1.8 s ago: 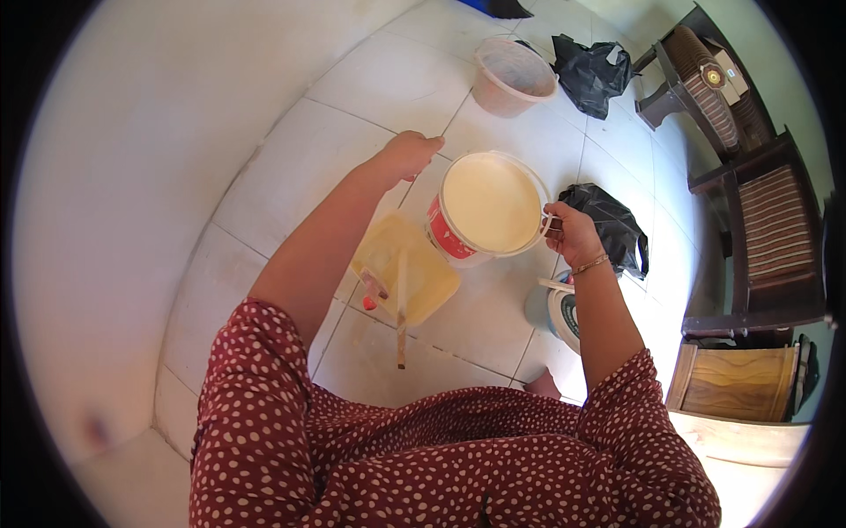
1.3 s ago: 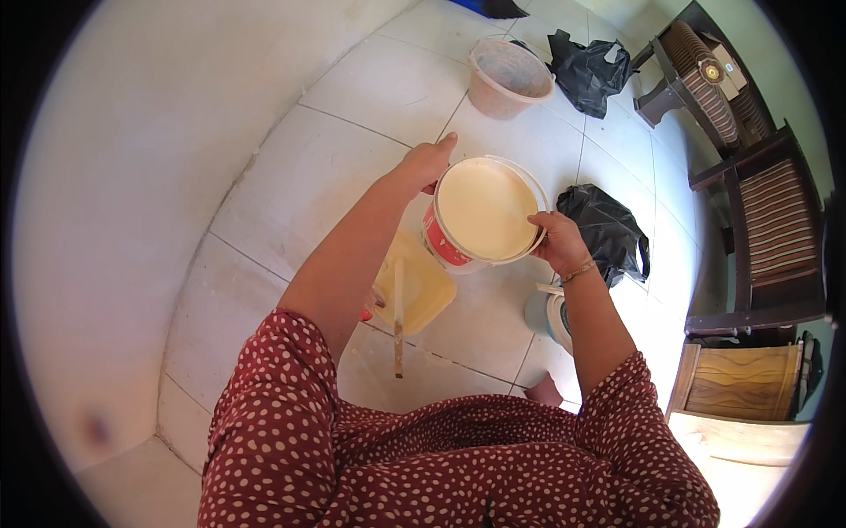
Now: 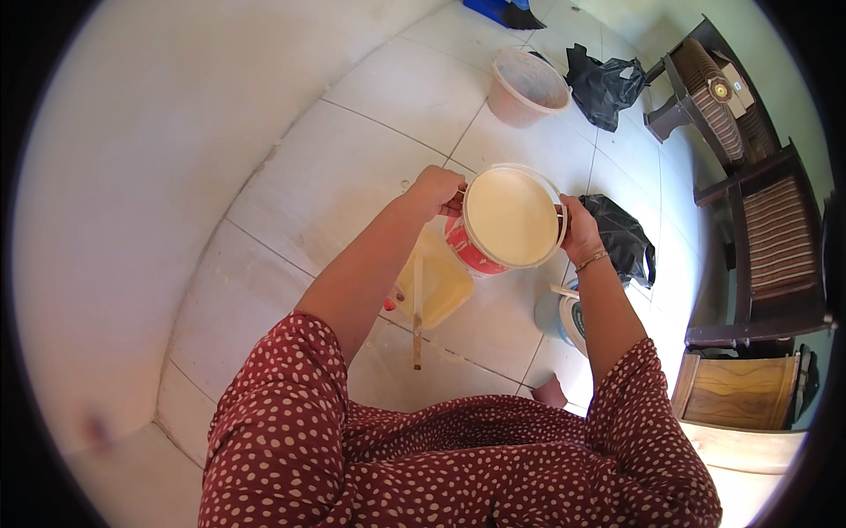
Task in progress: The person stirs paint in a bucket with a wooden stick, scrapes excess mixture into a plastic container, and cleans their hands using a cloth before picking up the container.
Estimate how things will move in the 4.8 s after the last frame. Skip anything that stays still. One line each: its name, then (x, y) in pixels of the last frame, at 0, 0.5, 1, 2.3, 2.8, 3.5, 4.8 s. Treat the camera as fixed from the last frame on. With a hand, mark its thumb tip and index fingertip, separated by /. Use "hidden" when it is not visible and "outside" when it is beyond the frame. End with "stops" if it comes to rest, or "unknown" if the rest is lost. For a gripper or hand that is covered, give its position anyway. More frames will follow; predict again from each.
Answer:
left hand: (468, 172)/(469, 191) (413, 164)/(404, 159) (464, 153)/(454, 171) (289, 200)/(292, 207) (278, 213)/(283, 221) (359, 160)/(351, 169) (461, 152)/(457, 185)
right hand: (563, 196)/(552, 206) (573, 199)/(549, 214) (577, 211)/(556, 225) (483, 418)/(485, 413) (481, 406)/(483, 404) (568, 273)/(563, 277) (559, 185)/(546, 209)

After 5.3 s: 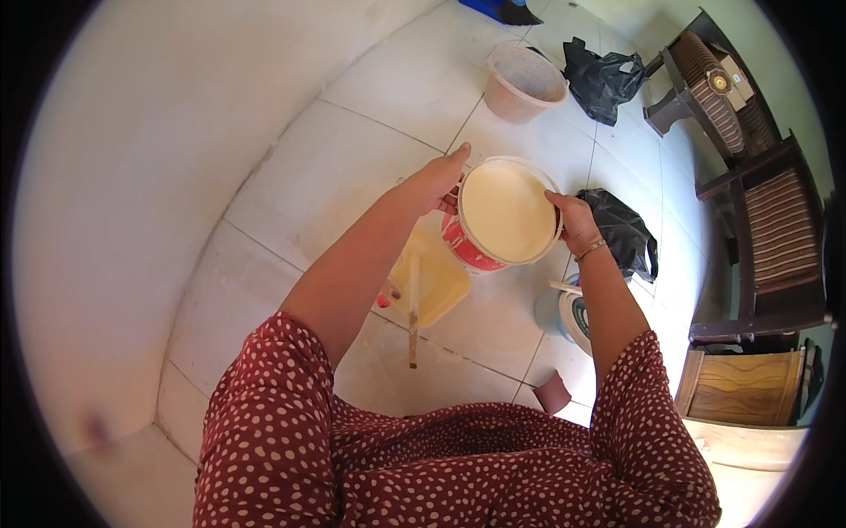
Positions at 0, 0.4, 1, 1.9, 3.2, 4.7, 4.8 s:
white paint bucket with red label: (502, 214) (501, 213) (499, 214) (497, 223) (494, 227) (482, 235) (481, 235)
left hand: (466, 145)/(471, 184) (463, 136)/(464, 186) (454, 139)/(456, 193) (448, 153)/(450, 206) (457, 160)/(445, 208) (442, 165)/(440, 217) (440, 166)/(438, 219)

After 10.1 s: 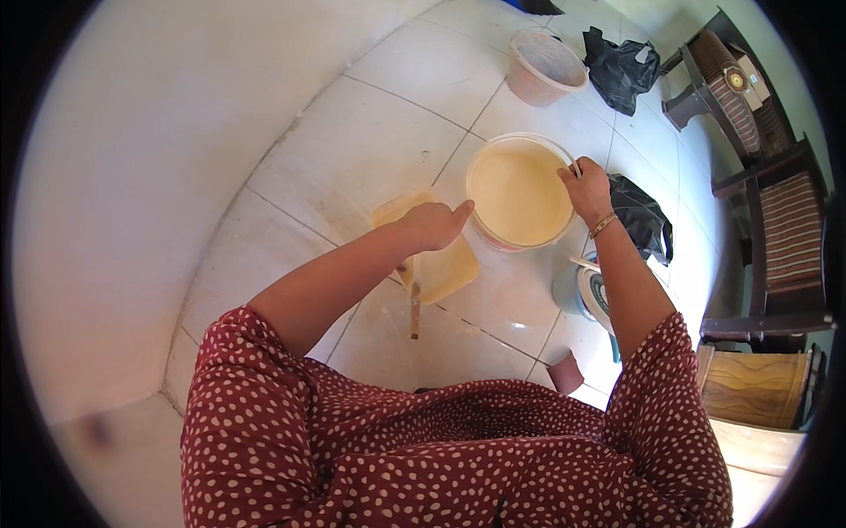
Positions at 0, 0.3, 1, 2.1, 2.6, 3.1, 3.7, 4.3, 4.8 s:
white paint bucket with red label: (520, 193) (529, 198) (530, 196) (525, 147) stops
wooden stirring stick: (416, 290) (416, 290) (416, 290) (416, 290) (416, 290) (416, 290) (415, 271) (457, 247) (480, 258)
left hand: (469, 205)/(439, 224) (462, 267)/(427, 263) (459, 294)/(442, 252) (461, 308)/(453, 253) (458, 297)/(454, 253) (452, 226)/(426, 253) (433, 172)/(428, 197) (425, 233)/(435, 213) (420, 231)/(432, 189)
right hand: (560, 172)/(572, 176) (573, 185)/(582, 191) (572, 175)/(583, 187) (571, 135)/(575, 151) (487, 261)/(488, 277) (457, 289)/(461, 286) (422, 294)/(416, 275) (477, 236)/(485, 238) (502, 257)/(505, 254)

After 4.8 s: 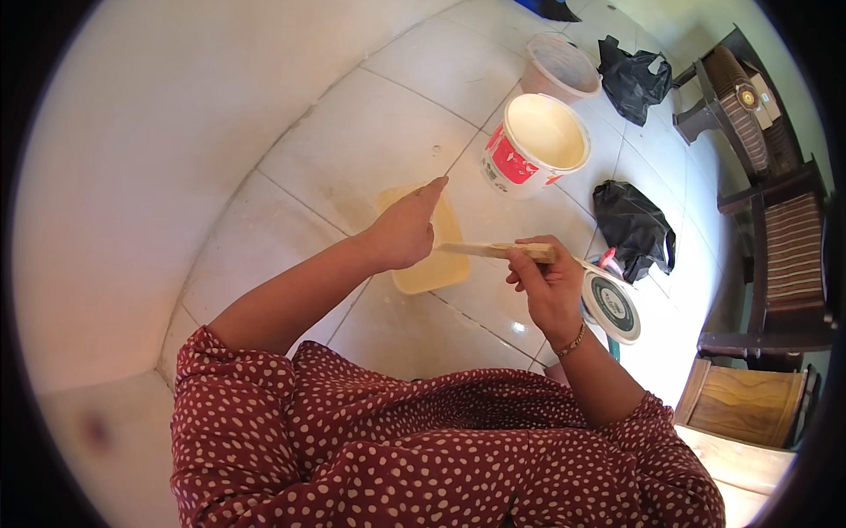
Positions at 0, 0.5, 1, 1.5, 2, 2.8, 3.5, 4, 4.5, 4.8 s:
yellow rectangular plastic container: (426, 244) (426, 244) (426, 244) (426, 244) (424, 231) (413, 229) (411, 230) (414, 225) (354, 193) (354, 193)
wooden stirring stick: (494, 249) (540, 227) (610, 126) (569, 154) stops
dark grey cloth: hidden hidden hidden hidden hidden hidden hidden hidden (484, 393) (472, 413)
left hand: (427, 222)/(441, 179) (443, 206)/(432, 181) (443, 196)/(436, 216) (443, 240)/(429, 229) (425, 310)/(434, 267) (414, 325)/(410, 284) (423, 327)/(424, 275) (367, 223)/(404, 243) (430, 288)/(428, 239) (451, 316)/(475, 268)
right hand: (512, 252)/(514, 250) (592, 221)/(585, 233) (647, 127)/(642, 136) (553, 213)/(565, 211) (464, 260)/(456, 272) (442, 263)/(435, 275) (444, 261)/(438, 273) (448, 262)/(443, 275) (509, 390)/(516, 376) (501, 428)/(507, 412)

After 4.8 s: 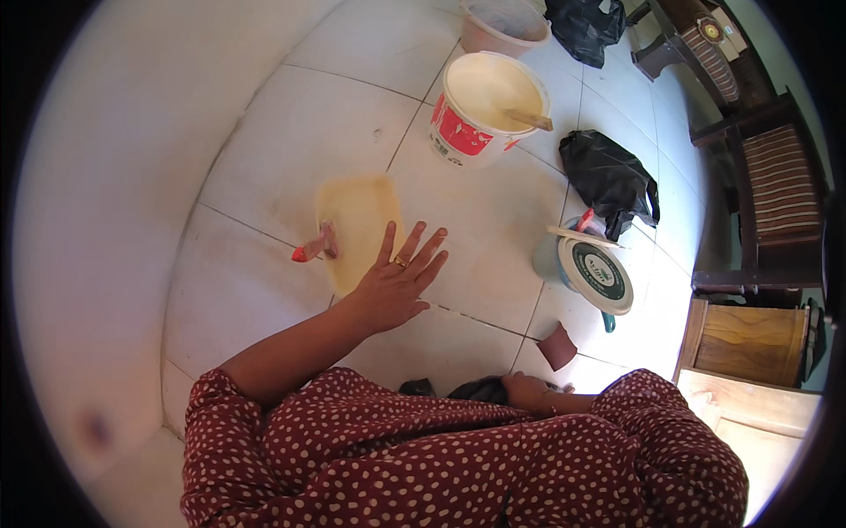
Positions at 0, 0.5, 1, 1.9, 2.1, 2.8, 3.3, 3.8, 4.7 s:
dark grey cloth: (476, 391) (465, 383) (452, 316) (420, 263) (431, 290) (410, 279) (420, 271) (417, 277) (404, 272)
left hand: (430, 306)/(444, 254) (412, 306)/(409, 258) (392, 323)/(386, 269) (371, 281)/(379, 236) (408, 252)/(415, 210) (371, 234)/(418, 232) (419, 245)/(423, 232) (360, 201)/(415, 199) (433, 282)/(445, 226)
right hand: (507, 401)/(510, 384) (493, 376)/(496, 363) (483, 280)/(467, 261) (406, 236)/(408, 189) (428, 272)/(424, 229) (419, 279)/(435, 230) (422, 219)/(411, 223) (434, 239)/(409, 241) (414, 229)/(403, 233)

